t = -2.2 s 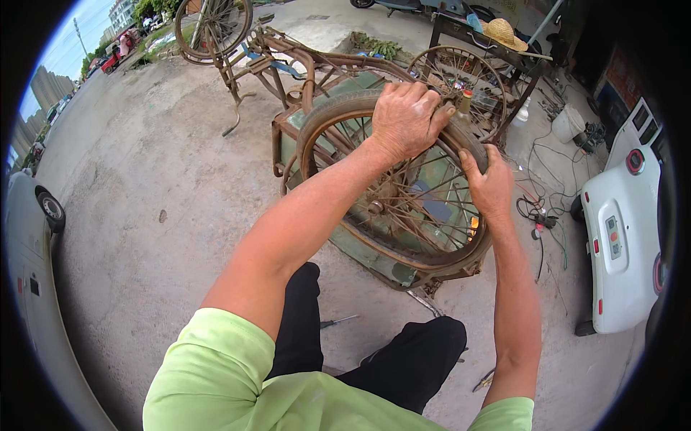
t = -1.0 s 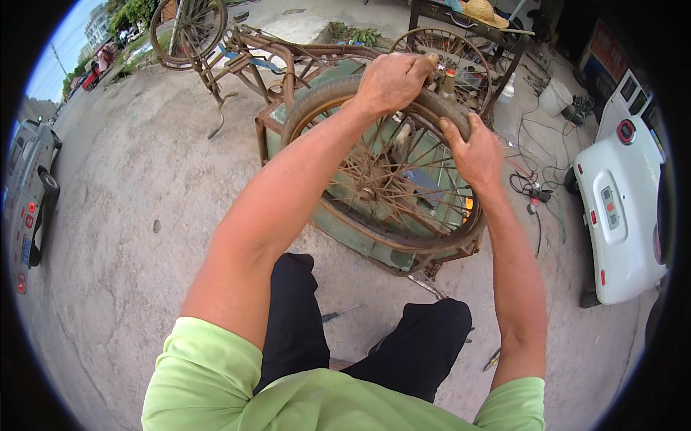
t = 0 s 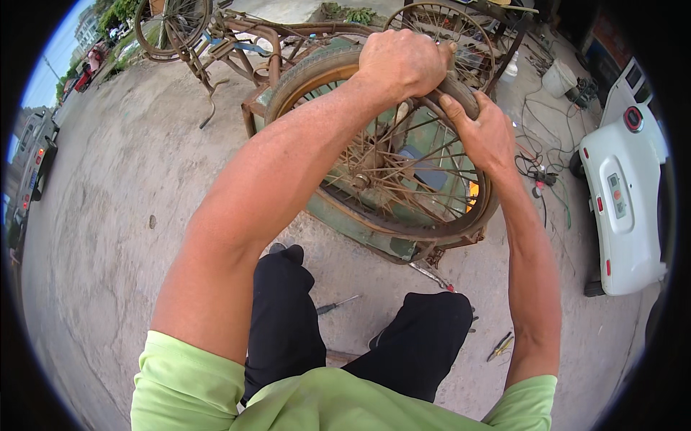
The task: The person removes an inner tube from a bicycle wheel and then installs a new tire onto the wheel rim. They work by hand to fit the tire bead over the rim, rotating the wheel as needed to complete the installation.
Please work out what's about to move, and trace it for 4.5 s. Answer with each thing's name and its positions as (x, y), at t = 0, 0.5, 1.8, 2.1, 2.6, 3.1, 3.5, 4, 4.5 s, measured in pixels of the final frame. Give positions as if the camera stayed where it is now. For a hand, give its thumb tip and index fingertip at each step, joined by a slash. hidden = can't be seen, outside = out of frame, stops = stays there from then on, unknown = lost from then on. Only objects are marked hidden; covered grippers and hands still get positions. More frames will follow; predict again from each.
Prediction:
left hand: (451, 49)/(417, 68) (400, 27)/(392, 46) (426, 50)/(401, 57) (457, 88)/(431, 79) (450, 57)/(420, 72) (436, 63)/(419, 60) (444, 84)/(419, 74) (426, 41)/(399, 58) (381, 37)/(369, 49)
right hand: (440, 98)/(464, 103) (443, 109)/(469, 108) (446, 112)/(472, 111) (470, 152)/(488, 140) (445, 108)/(471, 111) (458, 119)/(482, 119) (457, 134)/(477, 122) (431, 93)/(462, 99) (438, 101)/(469, 101)

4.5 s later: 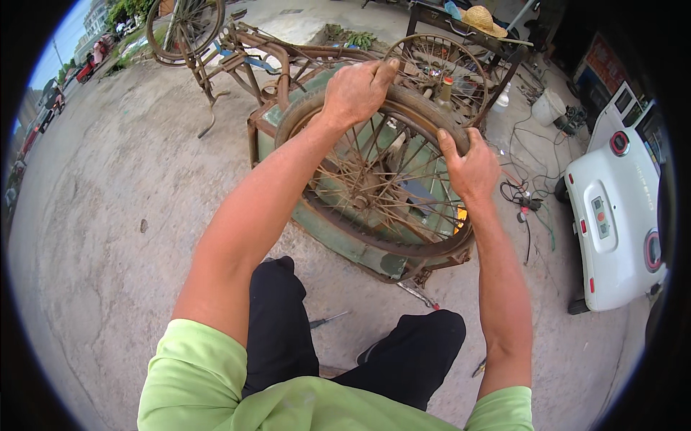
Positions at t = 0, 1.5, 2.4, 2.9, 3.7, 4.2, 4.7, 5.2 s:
left hand: (397, 72)/(382, 81) (424, 120)/(411, 97) (403, 134)/(406, 98) (377, 121)/(371, 113) (377, 124)/(393, 118) (371, 121)/(385, 116) (377, 137)/(399, 128) (378, 130)/(399, 125)
right hand: (439, 133)/(465, 134) (427, 145)/(455, 127) (434, 155)/(452, 132) (431, 163)/(453, 134) (442, 172)/(465, 149) (430, 155)/(458, 137) (439, 163)/(467, 146) (432, 159)/(460, 139)

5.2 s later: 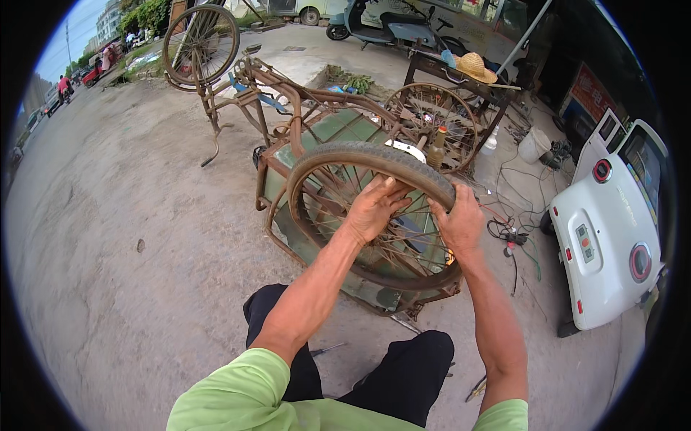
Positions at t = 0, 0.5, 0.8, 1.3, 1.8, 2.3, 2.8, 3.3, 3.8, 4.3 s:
left hand: (389, 178)/(404, 173) (407, 145)/(393, 136) (412, 132)/(395, 139) (408, 114)/(387, 133) (430, 154)/(410, 147) (452, 157)/(426, 164) (457, 146)/(440, 151) (406, 185)/(428, 151) (407, 174)/(422, 153) (404, 175)/(420, 164)
right hand: (430, 202)/(454, 184) (407, 180)/(432, 161) (411, 168)/(431, 167) (407, 160)/(433, 163) (447, 198)/(466, 191) (438, 180)/(455, 186) (441, 187)/(460, 190) (454, 211)/(466, 211) (418, 187)/(431, 156) (426, 182)/(437, 158)

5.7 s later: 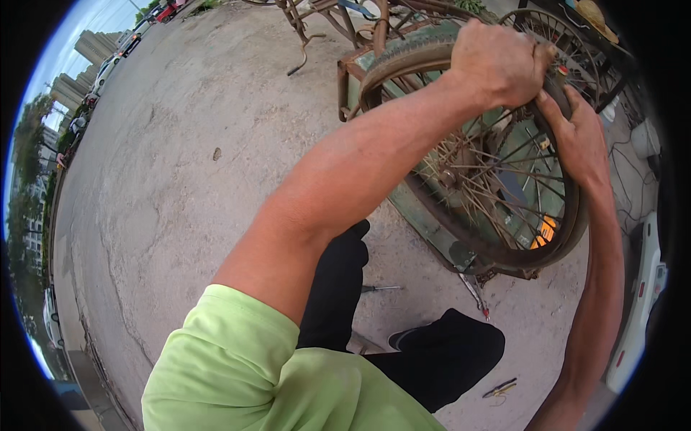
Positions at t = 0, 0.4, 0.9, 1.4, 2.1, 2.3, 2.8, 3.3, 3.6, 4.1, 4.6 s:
rusty spoked wheel with tire: (473, 156) (478, 149) (478, 153) (476, 154) (491, 145) (492, 148) (497, 147) (493, 151) (489, 152) (479, 150) (467, 148)
left hand: (550, 58)/(523, 62) (538, 34)/(511, 41) (484, 90)/(519, 42) (498, 76)/(530, 59) (509, 100)/(535, 88) (515, 127)/(544, 127) (554, 121)/(556, 85) (569, 101)/(541, 87) (580, 89)/(549, 87) (552, 76)/(541, 73) (563, 75)/(542, 70)
right hand: (538, 90)/(556, 91) (530, 80)/(559, 81) (563, 131)/(578, 138) (571, 158)/(581, 163) (530, 130)/(562, 110) (548, 151)/(552, 121) (548, 146)/(560, 126) (550, 143)/(549, 139) (559, 132)/(557, 139) (553, 123)/(559, 119) (519, 107)/(558, 97)

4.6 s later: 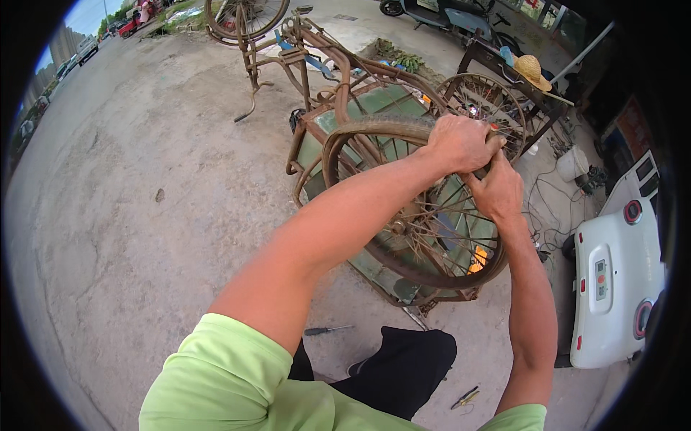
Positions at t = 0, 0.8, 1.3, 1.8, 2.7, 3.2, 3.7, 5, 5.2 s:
rusty spoked wheel with tire: (416, 203) (421, 203) (420, 200) (421, 201) (426, 196) (432, 200) (433, 201) (428, 207) (429, 209)
left hand: (493, 145)/(477, 140) (433, 143)/(449, 130) (442, 161)/(458, 148) (439, 168)/(457, 148) (497, 147)/(468, 145) (429, 104)/(412, 107) (449, 166)/(453, 130) (462, 176)/(469, 151) (454, 170)/(464, 145)
right hand: (457, 170)/(487, 158) (464, 180)/(493, 166) (458, 176)/(475, 151) (461, 169)/(468, 151) (492, 192)/(493, 184) (483, 213)/(501, 192) (478, 200)/(502, 184) (481, 212)/(502, 201) (480, 207)/(500, 198)

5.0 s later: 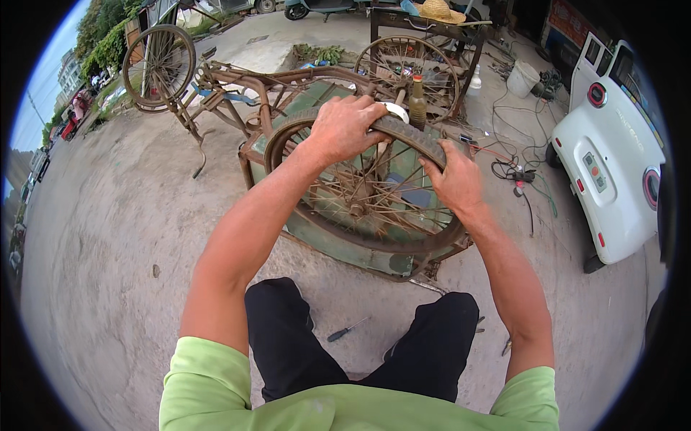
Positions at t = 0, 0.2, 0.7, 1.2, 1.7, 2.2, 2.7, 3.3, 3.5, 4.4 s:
left hand: (385, 139)/(382, 114) (376, 137)/(375, 110) (380, 143)/(379, 107) (336, 128)/(320, 104) (374, 136)/(369, 109) (345, 130)/(330, 104) (358, 115)/(334, 100) (390, 139)/(379, 93) (384, 136)/(370, 90) (371, 129)/(371, 87)
right hand: (422, 164)/(440, 143) (418, 159)/(435, 142) (398, 146)/(411, 123) (430, 174)/(449, 150) (432, 174)/(452, 158) (407, 147)/(430, 137) (410, 136)/(432, 126) (397, 118)/(411, 112) (404, 140)/(419, 115) (400, 148)/(411, 128)

